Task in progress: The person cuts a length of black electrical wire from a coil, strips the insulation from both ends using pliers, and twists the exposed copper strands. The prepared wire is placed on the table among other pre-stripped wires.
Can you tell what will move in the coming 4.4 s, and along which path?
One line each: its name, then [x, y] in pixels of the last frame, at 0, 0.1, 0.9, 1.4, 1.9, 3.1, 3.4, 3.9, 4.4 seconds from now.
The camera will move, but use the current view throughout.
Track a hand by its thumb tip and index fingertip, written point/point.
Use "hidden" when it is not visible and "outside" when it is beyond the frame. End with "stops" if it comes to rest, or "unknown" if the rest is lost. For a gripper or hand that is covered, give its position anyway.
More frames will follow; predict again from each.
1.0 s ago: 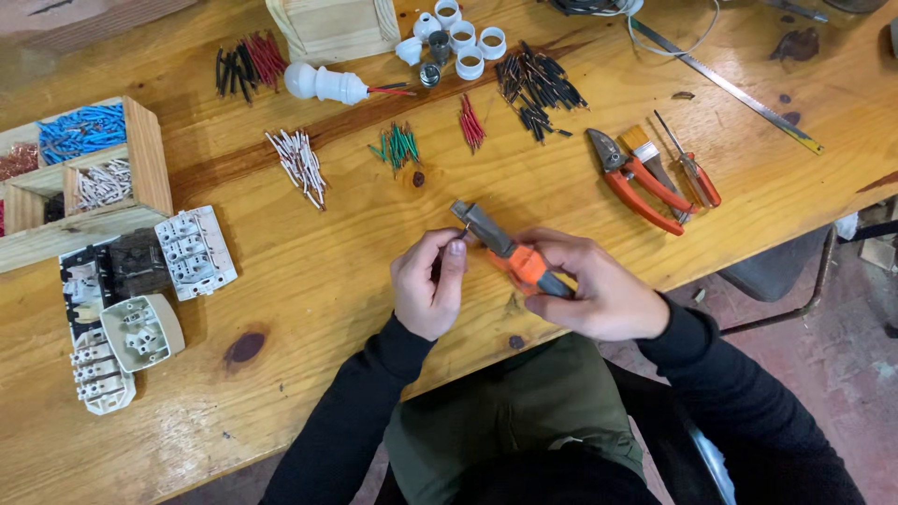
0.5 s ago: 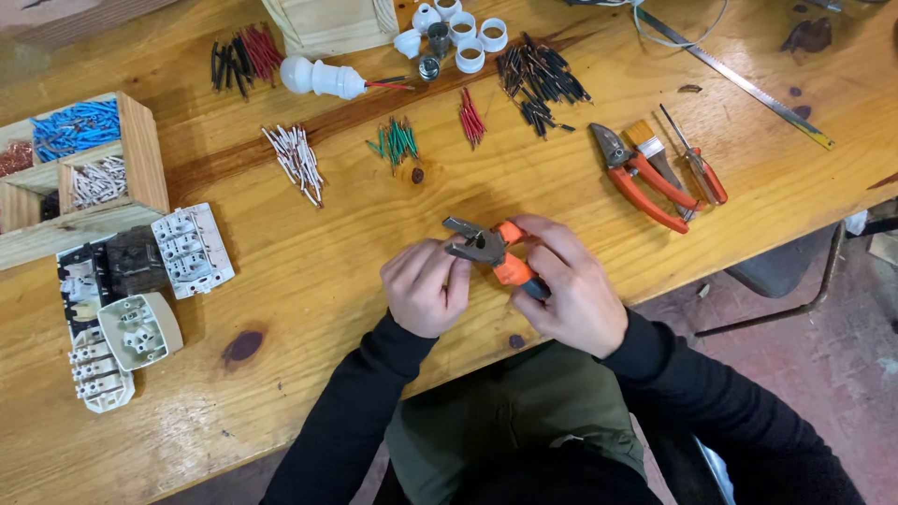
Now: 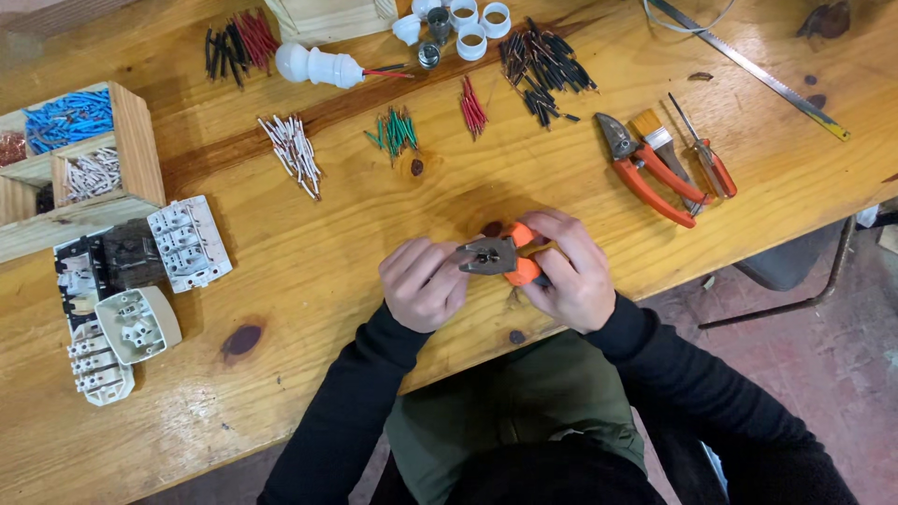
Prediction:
orange-handled combination pliers: [508, 258] [506, 257] [508, 259] [507, 253] [505, 252] [555, 184] [626, 122] [556, 177] [512, 195]
left hand: [464, 256]/[465, 261] [463, 257]/[465, 260] [461, 254]/[465, 264] [467, 251]/[470, 259] [462, 250]/[470, 258] [447, 218]/[467, 228] [464, 223]/[479, 230] [454, 215]/[474, 216] [460, 220]/[479, 217]
right hand: [504, 256]/[534, 263] [501, 258]/[533, 262] [507, 256]/[516, 218] [510, 258]/[510, 205] [501, 258]/[519, 204] [530, 226]/[516, 214] [600, 189]/[566, 130] [558, 214]/[550, 210] [514, 226]/[537, 188]

